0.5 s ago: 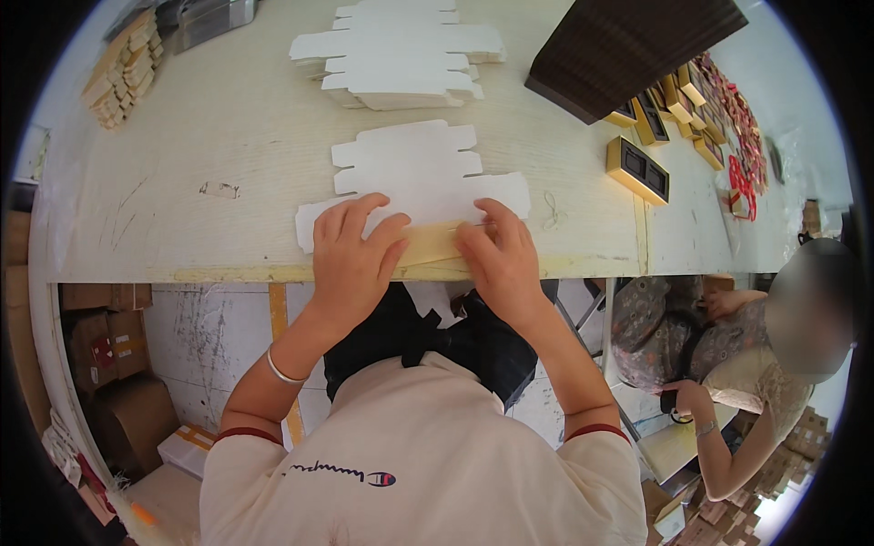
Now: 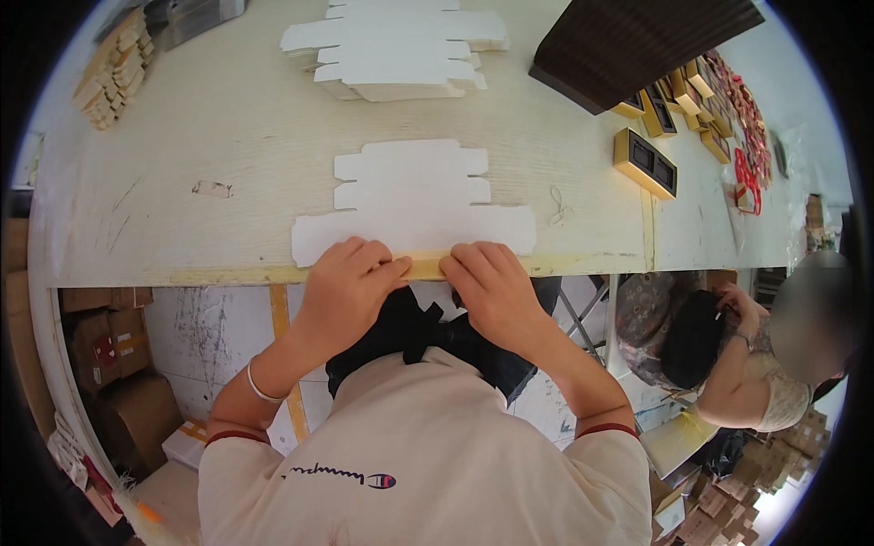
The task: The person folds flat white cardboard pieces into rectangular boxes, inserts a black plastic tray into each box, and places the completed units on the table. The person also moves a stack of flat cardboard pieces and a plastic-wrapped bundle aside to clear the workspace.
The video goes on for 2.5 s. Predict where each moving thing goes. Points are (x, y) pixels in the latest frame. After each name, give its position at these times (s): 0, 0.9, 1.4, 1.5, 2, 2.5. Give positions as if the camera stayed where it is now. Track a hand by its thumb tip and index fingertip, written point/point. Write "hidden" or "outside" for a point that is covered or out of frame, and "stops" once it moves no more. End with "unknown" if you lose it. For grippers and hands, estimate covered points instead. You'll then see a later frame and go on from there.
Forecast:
white and gold cardboard box blank: (412, 207) (418, 202) (440, 211) (443, 220) (404, 224) (438, 196)
left hand: (402, 282)/(405, 261) (396, 250)/(400, 239) (396, 264)/(404, 248) (391, 265)/(403, 254) (360, 182)/(367, 190) (407, 232)/(410, 218)
right hand: (462, 284)/(449, 261) (470, 250)/(479, 227) (518, 229)/(523, 210) (528, 222)/(533, 202) (484, 289)/(463, 265) (440, 273)/(426, 261)

